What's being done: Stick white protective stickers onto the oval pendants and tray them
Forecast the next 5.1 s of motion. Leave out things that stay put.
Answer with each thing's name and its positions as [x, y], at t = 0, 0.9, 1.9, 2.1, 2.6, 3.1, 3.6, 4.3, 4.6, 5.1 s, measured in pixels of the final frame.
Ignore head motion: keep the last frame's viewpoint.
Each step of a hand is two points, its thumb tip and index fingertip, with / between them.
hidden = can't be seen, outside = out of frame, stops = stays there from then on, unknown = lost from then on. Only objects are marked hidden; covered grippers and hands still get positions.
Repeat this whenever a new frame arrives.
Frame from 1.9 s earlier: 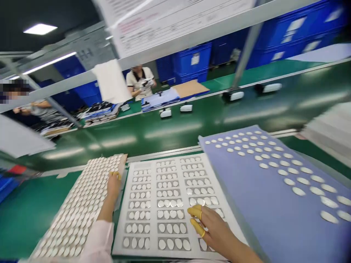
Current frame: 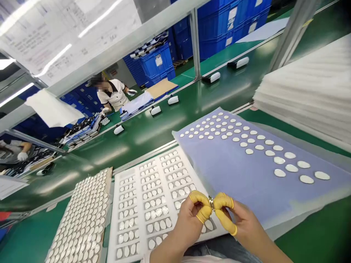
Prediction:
gold-rimmed oval pendant: [211, 202] [188, 226] [195, 231] [191, 229] [187, 228] [186, 227] [184, 225] [178, 231] [178, 230] [174, 223]
gold-rimmed oval pendant: [213, 203] [190, 226] [197, 231] [194, 229] [190, 230] [193, 228] [196, 225] [194, 228] [192, 227] [188, 218]
left hand: [212, 208]/[208, 207] [191, 238]/[183, 217] [196, 239]/[189, 220] [194, 238]/[190, 219] [183, 220]/[192, 229] [189, 229]/[190, 220] [182, 238]/[183, 218] [178, 251]/[177, 222] [177, 249]/[176, 221] [175, 237]/[173, 215]
right hand: [215, 210]/[218, 218] [198, 225]/[198, 229] [195, 217]/[208, 240] [191, 227]/[202, 240] [196, 230]/[181, 218] [195, 228]/[180, 219] [198, 231]/[191, 222] [195, 236]/[195, 222] [193, 233]/[194, 221] [189, 221]/[190, 212]

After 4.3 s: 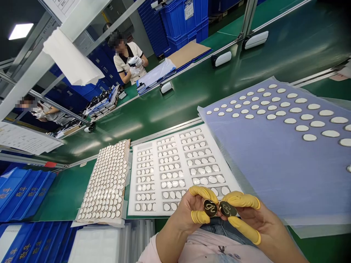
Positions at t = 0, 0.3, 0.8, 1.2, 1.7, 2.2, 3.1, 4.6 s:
gold-rimmed oval pendant: [210, 208] [209, 206] [202, 199] [167, 188] [139, 179] [127, 159] hidden hidden
gold-rimmed oval pendant: [228, 209] [226, 207] [218, 197] [181, 171] [152, 143] [152, 146] [152, 146] hidden
left hand: [213, 227]/[205, 199] [211, 224]/[205, 198] [204, 212]/[200, 191] [173, 192]/[170, 183] [140, 180]/[139, 174] [128, 159]/[126, 157] [122, 159]/[119, 158] [234, 118]/[239, 120]
right hand: [230, 217]/[229, 203] [228, 213]/[228, 202] [220, 201]/[220, 192] [178, 171]/[180, 169] [150, 146]/[151, 143] [152, 151]/[151, 148] [152, 151]/[151, 148] [243, 118]/[246, 115]

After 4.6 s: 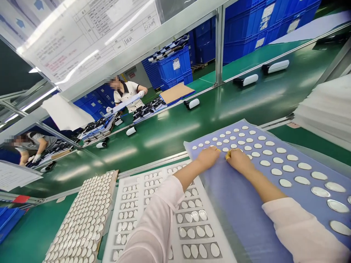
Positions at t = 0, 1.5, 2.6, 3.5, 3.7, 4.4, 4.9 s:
gold-rimmed oval pendant: [218, 150] [176, 253] outside outside outside outside [129, 195]
gold-rimmed oval pendant: [227, 155] [181, 254] outside outside outside outside [147, 195]
left hand: [215, 157]/[219, 159] outside/[172, 247] outside/[180, 257] outside outside outside/[167, 254] [131, 195]/[131, 190]
right hand: [223, 156]/[226, 153] [188, 261]/outside outside/[169, 259] outside outside outside/[183, 253] [145, 198]/[145, 192]

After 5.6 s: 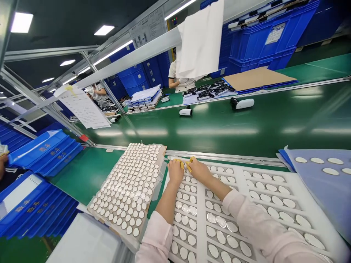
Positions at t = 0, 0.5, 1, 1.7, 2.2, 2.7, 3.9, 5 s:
left hand: [181, 165]/[181, 164] [180, 167]/[183, 164] [206, 167]/[214, 165] outside outside unknown
right hand: [188, 169]/[188, 163] [199, 166]/[200, 161] outside outside outside unknown

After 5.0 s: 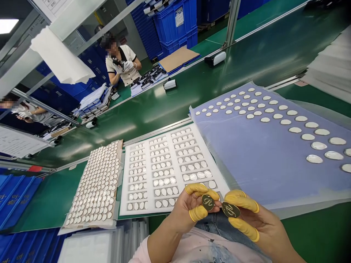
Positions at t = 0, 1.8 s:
gold-rimmed oval pendant: [208, 202] [133, 150]
left hand: [208, 213]/[204, 192] [133, 148]/[132, 146]

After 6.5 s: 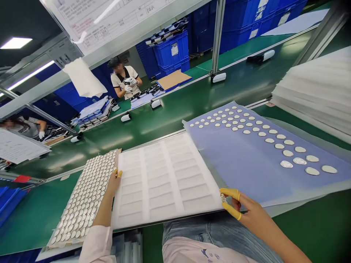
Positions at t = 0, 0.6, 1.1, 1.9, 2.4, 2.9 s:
white foam tray with slots: [162, 179] [166, 178] [158, 181] [169, 176] stops
left hand: [121, 171]/[121, 169] [138, 173]/[138, 167] [191, 171]/[196, 165] [198, 135]/[199, 134] [194, 128]/[192, 125] [193, 131]/[192, 128]
right hand: [225, 201]/[219, 193] [217, 201]/[211, 204] [213, 198]/[210, 201] [215, 197]/[210, 193] [211, 133]/[210, 134] [197, 127]/[198, 124]

